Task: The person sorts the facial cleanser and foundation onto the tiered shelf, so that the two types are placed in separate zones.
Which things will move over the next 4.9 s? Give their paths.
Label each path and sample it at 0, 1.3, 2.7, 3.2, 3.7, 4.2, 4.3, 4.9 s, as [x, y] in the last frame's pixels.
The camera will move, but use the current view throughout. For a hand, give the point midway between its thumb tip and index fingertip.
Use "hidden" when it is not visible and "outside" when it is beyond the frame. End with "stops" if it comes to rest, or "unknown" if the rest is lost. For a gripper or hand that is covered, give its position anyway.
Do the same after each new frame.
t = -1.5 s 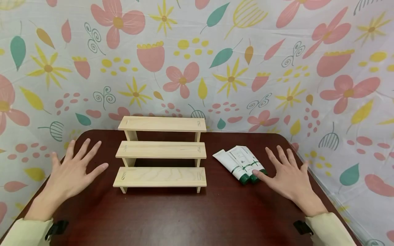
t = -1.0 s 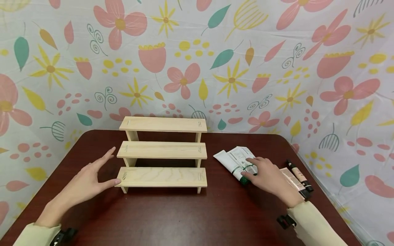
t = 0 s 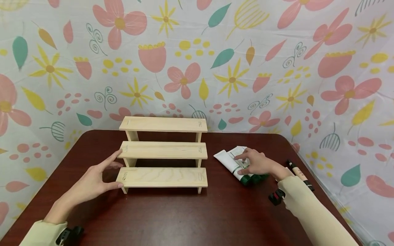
white cleanser tube with green cap: [231, 166] [227, 168] [230, 164] [233, 159] [229, 149] [216, 136] [212, 133] [192, 125]
right hand: [242, 166] [237, 169] [243, 170] [244, 166] [237, 158] [222, 145] [218, 143] [198, 133]

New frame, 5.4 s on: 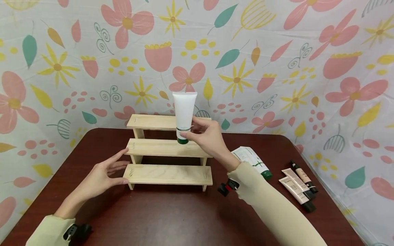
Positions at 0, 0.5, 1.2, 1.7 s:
white cleanser tube with green cap: [184, 117] [166, 102] [152, 98] [151, 99]
right hand: [189, 124] [171, 110] [160, 104] [158, 105]

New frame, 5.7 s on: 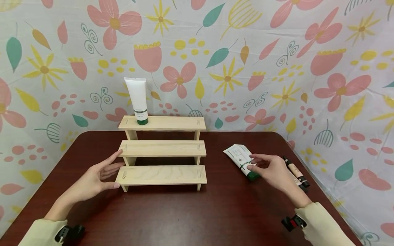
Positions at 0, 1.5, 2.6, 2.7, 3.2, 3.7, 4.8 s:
white cleanser tube with green cap: [240, 163] [239, 162] [228, 168] [228, 168] [228, 169] [227, 170] [230, 149]
right hand: [255, 161] [250, 163] [240, 169] [239, 169] [237, 169] [236, 171] [239, 152]

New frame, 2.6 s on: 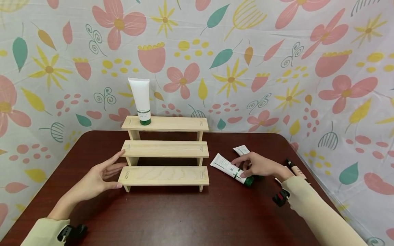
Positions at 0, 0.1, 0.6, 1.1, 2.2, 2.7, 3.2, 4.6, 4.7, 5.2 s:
white cleanser tube with green cap: [231, 169] [231, 170] [230, 170] [230, 171] [233, 150] [228, 140] [209, 126] [173, 101] [172, 101] [166, 100]
right hand: [242, 170] [241, 170] [240, 171] [239, 173] [241, 154] [236, 143] [217, 130] [179, 106] [177, 105] [173, 106]

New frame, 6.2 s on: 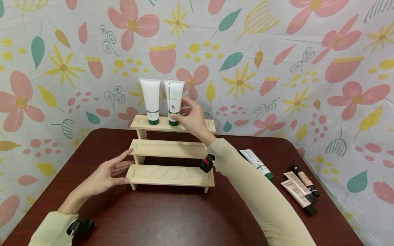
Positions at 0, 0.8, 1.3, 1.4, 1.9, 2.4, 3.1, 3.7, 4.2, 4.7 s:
right hand: [180, 107] [180, 108] [190, 116] [194, 119] [225, 137] [249, 151] [265, 160] [267, 162] [267, 164] [264, 166]

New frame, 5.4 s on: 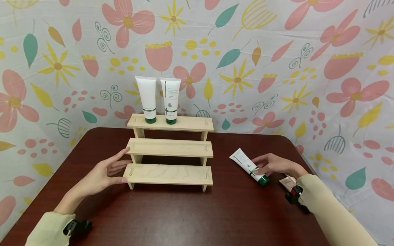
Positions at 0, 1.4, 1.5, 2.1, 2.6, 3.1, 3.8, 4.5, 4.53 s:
white cleanser tube with green cap: [248, 166] [237, 171] [237, 172] [235, 158] [234, 138] [223, 121] [202, 102] [196, 99] [196, 99]
right hand: [259, 167] [247, 176] [246, 177] [244, 164] [242, 145] [229, 128] [208, 109] [202, 106] [201, 106]

